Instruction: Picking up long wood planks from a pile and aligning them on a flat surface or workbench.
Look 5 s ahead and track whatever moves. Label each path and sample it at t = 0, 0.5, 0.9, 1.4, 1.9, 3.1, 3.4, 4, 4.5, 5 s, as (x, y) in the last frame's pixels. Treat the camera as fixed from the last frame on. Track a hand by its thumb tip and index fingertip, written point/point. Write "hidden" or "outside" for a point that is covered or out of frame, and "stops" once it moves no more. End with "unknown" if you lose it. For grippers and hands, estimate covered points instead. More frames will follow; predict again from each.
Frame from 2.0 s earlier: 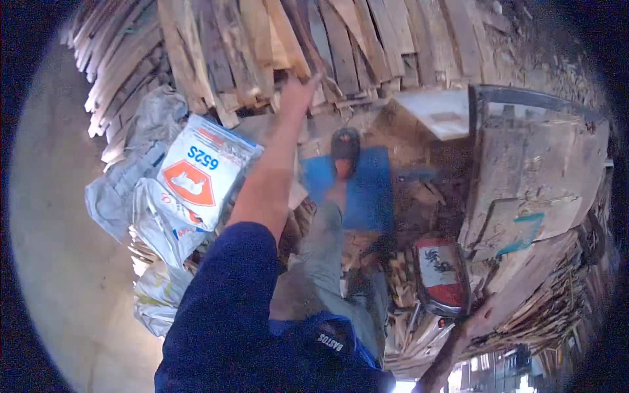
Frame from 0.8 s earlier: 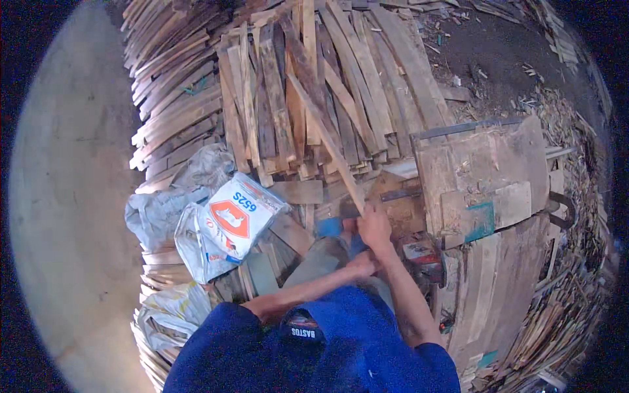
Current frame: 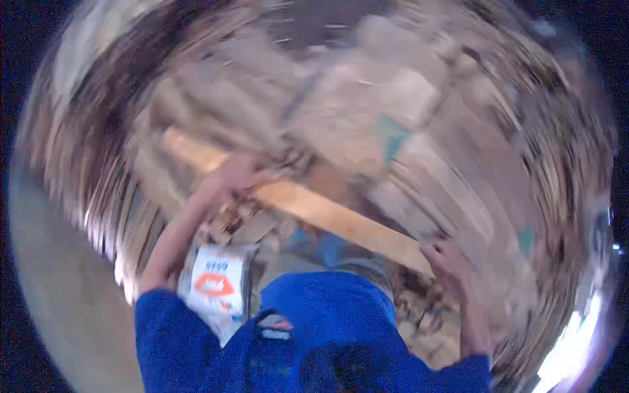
long light-orange wood plank: (300, 201) (451, 239) (489, 224) (491, 204) (488, 197) (486, 211) (485, 204) (485, 205) (493, 206) (493, 195)
left hand: (275, 180)/(266, 172) (422, 207)/(410, 191) (476, 203)/(467, 190) (477, 189)/(467, 177) (468, 195)/(470, 175) (461, 197)/(468, 176) (457, 188)/(468, 169) (456, 186)/(469, 168) (461, 191)/(470, 174) (469, 200)/(474, 176)
right hand: (424, 250)/(428, 255) (452, 256)/(466, 239) (486, 237)/(497, 225) (487, 226)/(496, 219) (490, 230)/(498, 218) (477, 225)/(490, 215) (481, 218)/(494, 208) (482, 217)/(494, 209) (491, 218)/(494, 213) (490, 225)/(501, 215)

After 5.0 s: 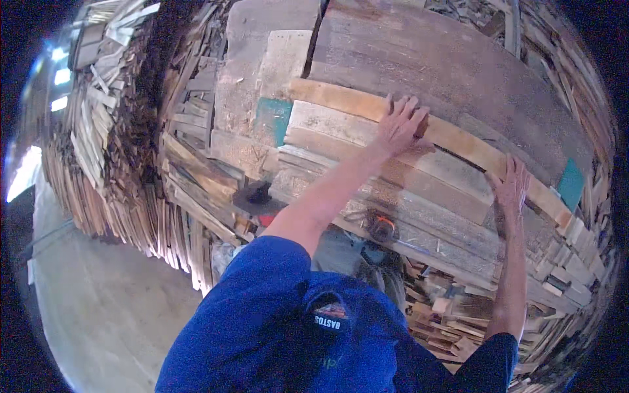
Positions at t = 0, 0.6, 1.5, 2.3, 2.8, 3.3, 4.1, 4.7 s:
long light-orange wood plank: (444, 134) (437, 137) (440, 137) (441, 136) (443, 137) (436, 137) (422, 130) (418, 128)
sliding wooden saw table top: (418, 113) (410, 121) (418, 107) (423, 103) (421, 107) (414, 109) (391, 107) (385, 103)
left hand: (430, 146)/(425, 106) (434, 152)/(425, 112) (434, 156)/(428, 115) (434, 154)/(429, 116) (434, 157)/(430, 116) (435, 160)/(428, 116) (304, 95)/(303, 80) (265, 94)/(257, 87)
right hand: (492, 174)/(510, 154) (469, 147)/(486, 139) (471, 149)/(486, 146) (474, 146)/(488, 145) (475, 147)/(491, 147) (470, 142)/(487, 146) (468, 136)/(481, 141) (471, 138)/(484, 141)

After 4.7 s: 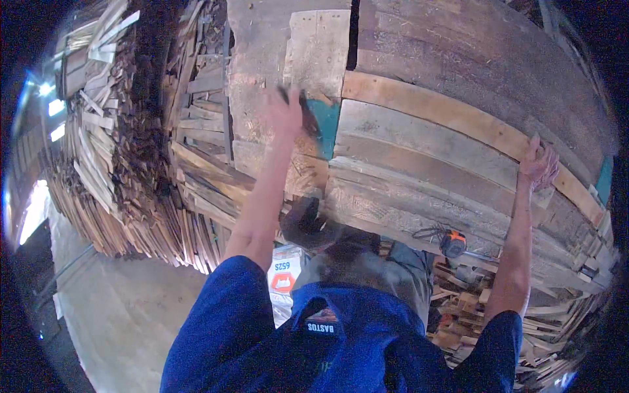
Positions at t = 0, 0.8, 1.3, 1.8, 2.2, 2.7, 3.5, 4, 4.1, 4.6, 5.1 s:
long light-orange wood plank: (477, 123) (478, 122) (471, 117) (477, 117) (483, 121) (502, 131) (525, 182) hidden hidden (535, 246) (522, 242)
left hand: (292, 91)/(281, 84) (318, 89)/(314, 82) (289, 150)/(289, 140) (305, 179)/(301, 165) (273, 188)/(271, 183) unknown
right hand: (534, 138)/(543, 141) (533, 136)/(544, 141) (532, 135)/(544, 139) (531, 132)/(545, 138) (526, 134)/(545, 135) (527, 144)/(541, 137) (525, 178)/(531, 169) unknown

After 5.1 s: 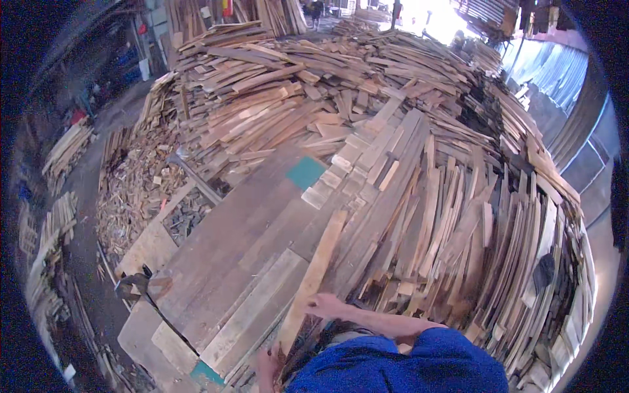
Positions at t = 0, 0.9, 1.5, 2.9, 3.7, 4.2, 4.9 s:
long light-orange wood plank: (309, 289) (255, 306) (246, 283) stops
sliding wooden saw table top: (246, 275) (246, 275) (246, 275) (246, 275) (230, 295) stops
left hand: (278, 345)/(270, 349) (228, 345)/(221, 352) (222, 312)/(212, 320) (242, 288)/(230, 287) stops
right hand: (302, 312)/(305, 308) (277, 292)/(264, 274) (277, 266)/(262, 243) (288, 246)/(281, 231) (271, 261)/(268, 247) stops

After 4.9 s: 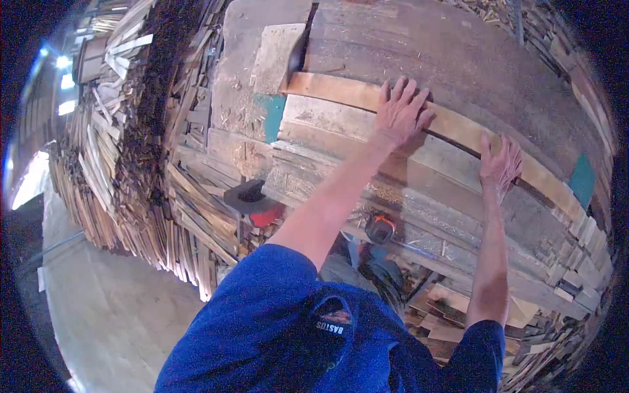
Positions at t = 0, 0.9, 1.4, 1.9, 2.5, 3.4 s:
long light-orange wood plank: (442, 121) (446, 121) (439, 121) (435, 119) (453, 124) (441, 153)
left hand: (432, 114)/(426, 90) (431, 108)/(424, 89) (414, 107)/(405, 85) (288, 92)/(279, 91) (331, 191)/(329, 183) (390, 234)/(395, 224)
right hand: (486, 138)/(504, 133) (492, 134)/(503, 131) (489, 132)/(501, 128) (485, 128)/(497, 124) (484, 129)/(495, 124) (469, 174)/(475, 169)

